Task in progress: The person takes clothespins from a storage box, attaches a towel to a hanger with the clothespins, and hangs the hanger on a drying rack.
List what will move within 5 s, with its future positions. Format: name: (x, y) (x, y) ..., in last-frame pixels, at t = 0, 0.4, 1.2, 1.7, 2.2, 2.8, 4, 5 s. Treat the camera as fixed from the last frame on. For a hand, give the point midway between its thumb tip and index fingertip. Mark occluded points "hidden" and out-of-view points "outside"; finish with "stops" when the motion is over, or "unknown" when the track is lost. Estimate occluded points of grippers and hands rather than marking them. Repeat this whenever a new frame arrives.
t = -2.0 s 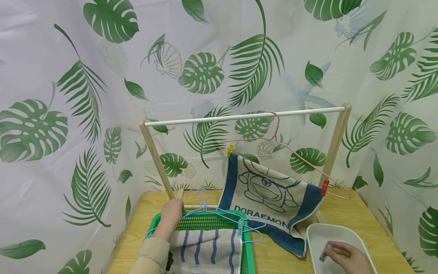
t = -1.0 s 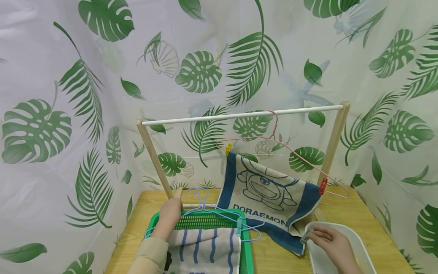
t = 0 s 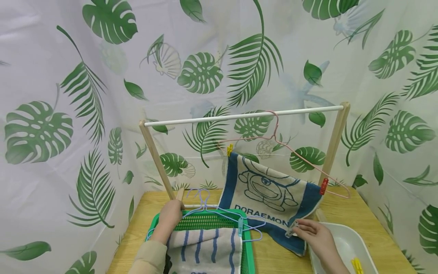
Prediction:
pale gray clothespin: (292, 231) (290, 230) (290, 232) (292, 233) (293, 234) (294, 235) (297, 231) (299, 222)
blue wire hanger: (205, 209) (205, 209) (205, 209) (205, 208) (204, 208) (205, 205) (209, 193) (213, 182)
towel with blue wavy stripes and a bear: (204, 253) (204, 253) (203, 254) (202, 253) (201, 253) (200, 254) (200, 251) (201, 243)
turquoise clothespin: (241, 225) (241, 225) (241, 225) (240, 224) (240, 224) (240, 225) (241, 222) (245, 209)
left hand: (193, 204) (198, 201) (200, 207) (196, 211) (194, 215) (194, 209) (195, 199) (196, 186)
right hand: (295, 215) (293, 215) (293, 216) (296, 217) (296, 218) (296, 219) (302, 217) (304, 212)

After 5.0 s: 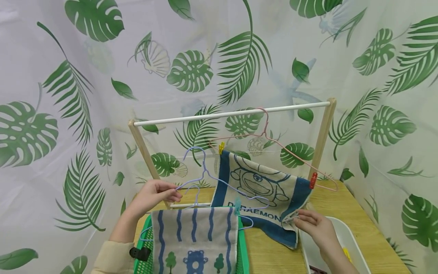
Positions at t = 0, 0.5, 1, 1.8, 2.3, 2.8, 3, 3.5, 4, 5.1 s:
pale gray clothespin: (291, 217) (289, 212) (289, 206) (291, 193) (286, 182) (277, 182) (271, 182) (248, 182) (231, 184) (212, 182)
blue wire hanger: (205, 180) (209, 176) (217, 174) (221, 151) (228, 131) (245, 130) (249, 131) (263, 132) (269, 134) (279, 138)
towel with blue wavy stripes and a bear: (195, 241) (198, 238) (201, 236) (205, 215) (224, 199) (238, 197) (241, 199) (250, 200) (252, 204) (271, 202)
turquoise clothespin: (237, 206) (243, 202) (249, 203) (257, 179) (273, 160) (290, 157) (296, 158) (305, 159) (311, 162) (319, 166)
left hand: (188, 186) (191, 183) (195, 181) (195, 161) (206, 147) (221, 147) (224, 147) (234, 147) (239, 149) (246, 154)
right hand: (295, 206) (294, 202) (292, 199) (297, 186) (294, 178) (285, 178) (279, 179) (259, 178) (242, 180) (221, 181)

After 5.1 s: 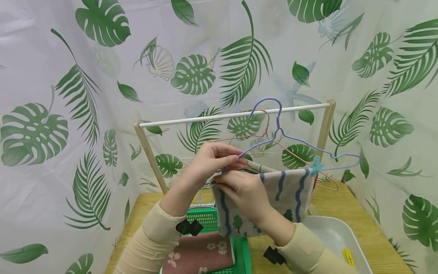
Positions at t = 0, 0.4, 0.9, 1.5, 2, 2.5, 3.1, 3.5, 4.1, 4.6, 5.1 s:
pale gray clothespin: (214, 181) (214, 181) (213, 181) (212, 182) (212, 183) (210, 185) (209, 186) stops
blue wire hanger: (279, 139) (278, 139) (275, 139) (275, 140) (272, 142) (271, 142) (268, 145) stops
towel with blue wavy stripes and a bear: (270, 201) (272, 202) (270, 202) (270, 203) (268, 204) (267, 205) (247, 216) (253, 211) stops
turquoise clothespin: (317, 166) (319, 168) (318, 167) (316, 169) (313, 170) (312, 170) (309, 172) (308, 171) (305, 178) stops
left hand: (247, 154) (247, 155) (245, 155) (245, 156) (245, 157) (243, 158) (242, 159) stops
right hand: (223, 180) (222, 179) (221, 180) (221, 180) (221, 181) (221, 184) (236, 179) (260, 162) (303, 136) (301, 143) (296, 155)

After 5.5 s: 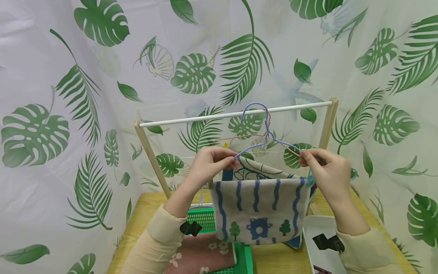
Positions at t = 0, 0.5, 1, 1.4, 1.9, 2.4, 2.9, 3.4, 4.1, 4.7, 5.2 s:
pale gray clothespin: (210, 184) hidden hidden hidden hidden hidden hidden hidden (219, 151) stops
blue wire hanger: (268, 142) (266, 134) (271, 121) (263, 127) (258, 132) (258, 136) (254, 141) stops
towel with blue wavy stripes and a bear: (259, 211) (259, 199) (257, 182) (254, 184) (248, 190) (247, 193) (246, 198) (246, 198) (248, 192) stops
turquoise clothespin: (310, 180) (307, 174) (305, 163) (296, 168) (287, 175) (284, 179) (281, 184) (282, 183) (285, 175) stops
left hand: (242, 156) (239, 145) (241, 131) (238, 133) (236, 137) (236, 142) (234, 146) (233, 146) (219, 149) (202, 165) (193, 178)
right hand: (301, 152) (300, 145) (302, 136) (290, 143) (281, 147) (280, 152) (277, 156) (277, 157) (289, 157) (312, 162) (320, 175)

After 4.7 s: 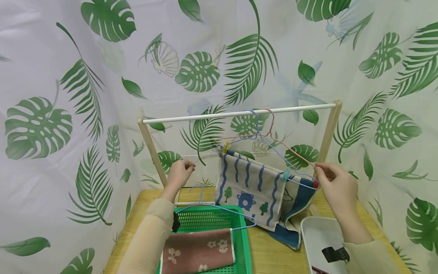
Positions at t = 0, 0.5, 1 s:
left hand: (203, 164) (194, 177) (192, 189)
right hand: (314, 163) (322, 176) (326, 193)

